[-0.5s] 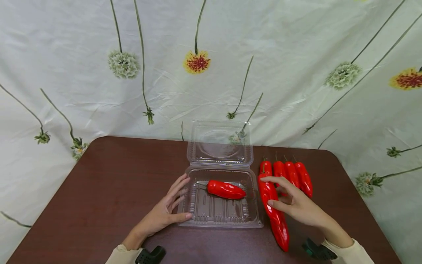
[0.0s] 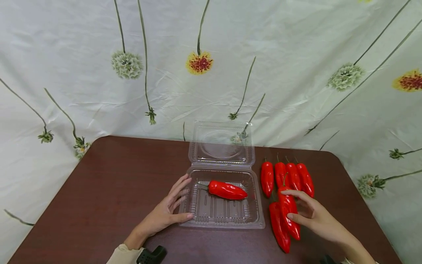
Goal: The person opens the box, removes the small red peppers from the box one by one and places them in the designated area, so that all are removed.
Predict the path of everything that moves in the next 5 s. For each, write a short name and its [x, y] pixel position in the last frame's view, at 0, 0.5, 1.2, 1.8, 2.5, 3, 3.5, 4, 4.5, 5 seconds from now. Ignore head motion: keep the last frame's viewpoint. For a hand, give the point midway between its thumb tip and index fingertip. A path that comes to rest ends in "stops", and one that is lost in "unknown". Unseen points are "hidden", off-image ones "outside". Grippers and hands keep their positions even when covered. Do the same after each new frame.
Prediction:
small red pepper: [289, 212] [299, 219] [297, 224] [294, 227] [295, 227] [295, 228] stops
right hand: [275, 204] [284, 210] [282, 215] [278, 217] [282, 216] [282, 214] [278, 207] [258, 191] [231, 185] [211, 189]

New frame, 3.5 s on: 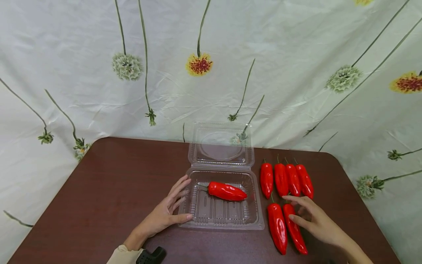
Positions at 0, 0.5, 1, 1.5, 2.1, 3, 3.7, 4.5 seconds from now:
small red pepper: [226, 192] [226, 192] [226, 192] [226, 192] [226, 193] [226, 192] [259, 192] [297, 212]
right hand: [277, 208] [257, 192] [230, 186] [211, 190] [215, 197] [215, 194] [251, 194] [285, 209]

